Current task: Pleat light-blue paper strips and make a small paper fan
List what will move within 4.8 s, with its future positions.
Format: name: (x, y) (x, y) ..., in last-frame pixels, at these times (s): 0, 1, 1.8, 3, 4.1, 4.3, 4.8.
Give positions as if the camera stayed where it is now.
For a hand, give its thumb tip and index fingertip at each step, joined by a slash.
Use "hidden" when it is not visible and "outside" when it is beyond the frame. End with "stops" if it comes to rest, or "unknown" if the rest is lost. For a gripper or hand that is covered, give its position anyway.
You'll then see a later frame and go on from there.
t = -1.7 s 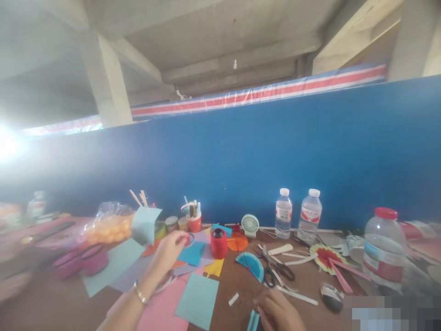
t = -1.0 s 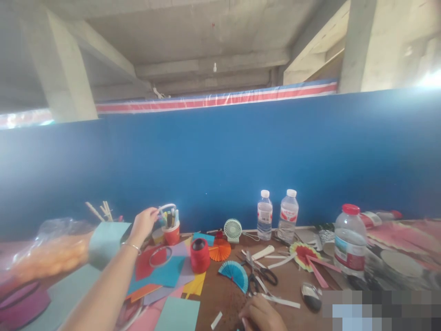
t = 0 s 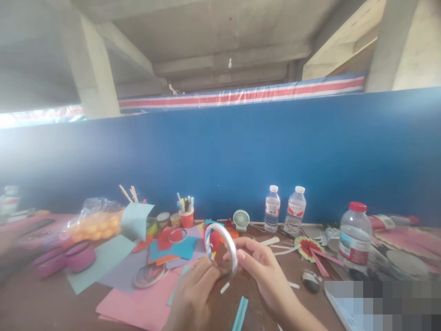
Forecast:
white double-sided tape roll: (220, 248) (228, 227) (232, 235) (231, 234) (235, 244) (232, 238) hidden
strip of white double-sided tape: hidden hidden hidden hidden (259, 224) (258, 224) (250, 231)
left hand: (222, 281)/(228, 278) (218, 235)/(227, 230) (223, 238)/(229, 238) (228, 242)/(230, 239) (234, 235)/(232, 247) (233, 236)/(230, 244) (235, 241)/(235, 246)
right hand: (235, 253)/(228, 250) (250, 242)/(247, 228) (251, 249)/(246, 244) (259, 238)/(259, 220) (283, 211)/(282, 212) (285, 210)/(283, 210) (243, 244)/(230, 233)

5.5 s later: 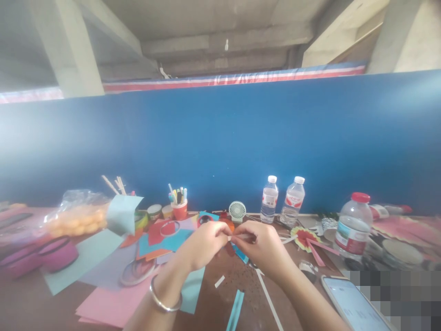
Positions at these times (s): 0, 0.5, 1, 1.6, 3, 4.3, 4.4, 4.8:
folded light-blue paper strip: (236, 310) (236, 310) (236, 310) (236, 310) (232, 321) (233, 268) (233, 270) (235, 273)
strip of white double-sided tape: (234, 236) (235, 234) (259, 236) (255, 253) (288, 250) (254, 296) stops
left hand: (228, 236)/(231, 244) (227, 226)/(224, 238) unknown
right hand: (237, 237)/(235, 240) (241, 237)/(237, 240) (259, 226)/(245, 218) (249, 228)/(239, 220) (275, 218)/(271, 220) (235, 260)/(232, 258) (236, 261)/(234, 257) (237, 263)/(236, 266)

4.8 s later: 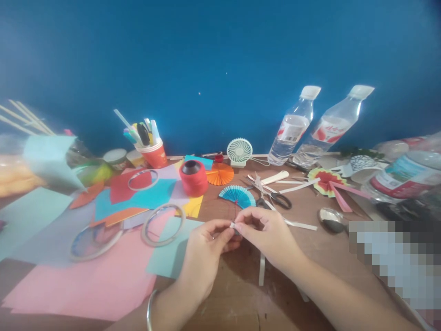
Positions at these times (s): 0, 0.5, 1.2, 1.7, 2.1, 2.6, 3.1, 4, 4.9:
folded light-blue paper strip: (232, 227) (232, 226) (232, 227) (233, 227) (233, 226) (229, 226) (227, 229) (225, 232) (224, 230)
strip of white double-sided tape: (262, 268) (261, 269) (262, 270) (262, 269) (261, 268) (255, 265) (254, 266) (254, 267) (252, 260)
left hand: (235, 228)/(235, 226) (235, 228)/(234, 225) (237, 229)/(235, 226) (237, 229)/(236, 227) (236, 229)/(235, 226) (225, 224)/(224, 226) (222, 223)/(221, 227) (219, 226)/(217, 234) (218, 224)/(220, 231)

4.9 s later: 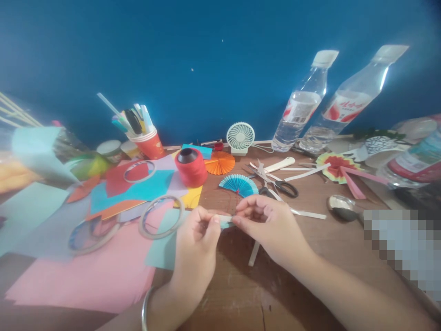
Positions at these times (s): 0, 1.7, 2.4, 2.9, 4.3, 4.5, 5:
folded light-blue paper strip: (224, 222) (220, 213) (214, 213) (214, 213) (212, 211) (211, 211) (208, 211)
strip of white double-sided tape: (254, 253) (226, 212) (217, 212) (215, 210) (213, 208) (213, 209) (209, 209)

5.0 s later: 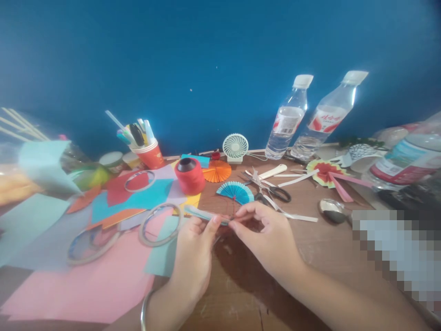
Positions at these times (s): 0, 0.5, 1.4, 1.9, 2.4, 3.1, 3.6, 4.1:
folded light-blue paper strip: (207, 216) (208, 223) (202, 229) (200, 226) (196, 218) (200, 218) (191, 213) (187, 212)
strip of white double-sided tape: (207, 214) hidden hidden hidden (220, 216) (209, 215) (209, 210) (202, 207)
left hand: (219, 216)/(222, 217) (220, 225)/(218, 226) (224, 224)/(227, 221) (219, 219)/(223, 218) (213, 215)/(217, 213) (225, 220)/(216, 213) (216, 212)/(212, 213) (209, 209)/(208, 218)
right hand: (235, 224)/(237, 220) (245, 231)/(247, 227) (241, 226)/(245, 218) (241, 222)/(245, 213) (240, 220)/(245, 212) (240, 220)/(246, 212) (260, 194)/(264, 179) (277, 202)/(282, 202)

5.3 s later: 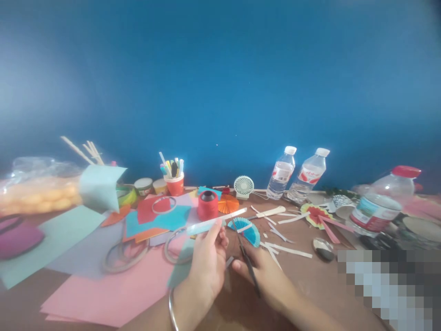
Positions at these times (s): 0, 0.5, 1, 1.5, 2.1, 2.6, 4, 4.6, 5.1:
folded light-blue paper strip: (207, 225) (217, 236) (217, 238) (218, 239) (216, 235) (237, 261) (232, 235) stops
strip of white double-sided tape: (217, 221) (227, 231) (225, 234) (226, 234) (216, 232) (239, 263) (242, 234) stops
black-handled scissors: (247, 260) (247, 259) (247, 258) (247, 257) (253, 251) (265, 236) (248, 263) stops
left hand: (220, 222)/(219, 228) (237, 233)/(237, 240) (238, 233)/(239, 250) (237, 233)/(240, 243) (234, 229)/(235, 242) (236, 283)/(240, 272) (234, 239)/(225, 248) stops
right hand: (234, 264)/(240, 265) (236, 267)/(230, 258) (238, 267)/(234, 264) (237, 266)/(232, 263) (246, 256)/(245, 266) (250, 244)/(248, 238) (242, 276)/(247, 290) (242, 276)/(251, 291) (242, 275)/(251, 288)

